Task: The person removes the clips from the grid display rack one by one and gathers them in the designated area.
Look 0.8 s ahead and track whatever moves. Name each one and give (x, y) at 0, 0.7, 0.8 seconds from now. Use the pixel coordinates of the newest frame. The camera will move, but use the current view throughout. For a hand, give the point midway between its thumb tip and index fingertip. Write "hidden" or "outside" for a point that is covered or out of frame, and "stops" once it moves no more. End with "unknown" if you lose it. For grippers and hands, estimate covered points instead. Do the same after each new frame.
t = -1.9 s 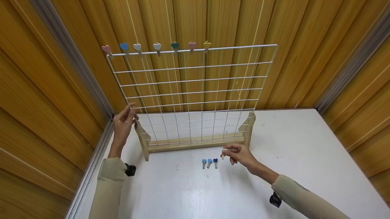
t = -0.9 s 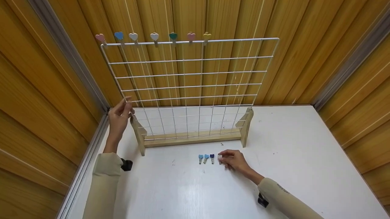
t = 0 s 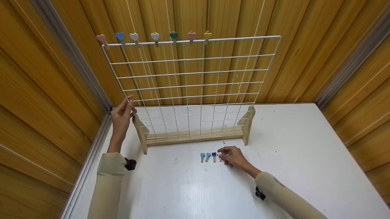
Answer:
right hand: (222, 156) (223, 122) (221, 113)

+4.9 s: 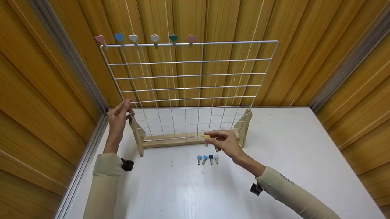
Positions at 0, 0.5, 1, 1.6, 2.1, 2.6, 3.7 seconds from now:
yellow heart clip: (207, 139) (207, 154) (209, 168) (204, 178) (200, 172) stops
right hand: (209, 139) (209, 156) (210, 169) (207, 178) (202, 173) (200, 172) (203, 134)

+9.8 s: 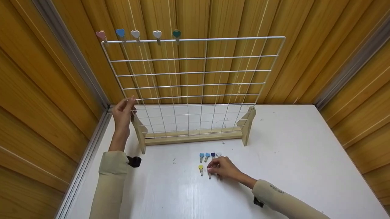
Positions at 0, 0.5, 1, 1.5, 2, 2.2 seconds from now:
right hand: (211, 172) (210, 170) (209, 170) (210, 171) (216, 136) (218, 101)

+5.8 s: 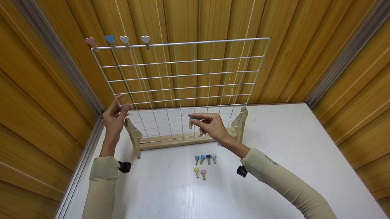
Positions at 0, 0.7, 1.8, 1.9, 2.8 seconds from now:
green heart clip: (191, 122) (209, 151) (212, 169) (211, 169) (208, 169)
right hand: (195, 121) (210, 151) (214, 170) (213, 170) (211, 167)

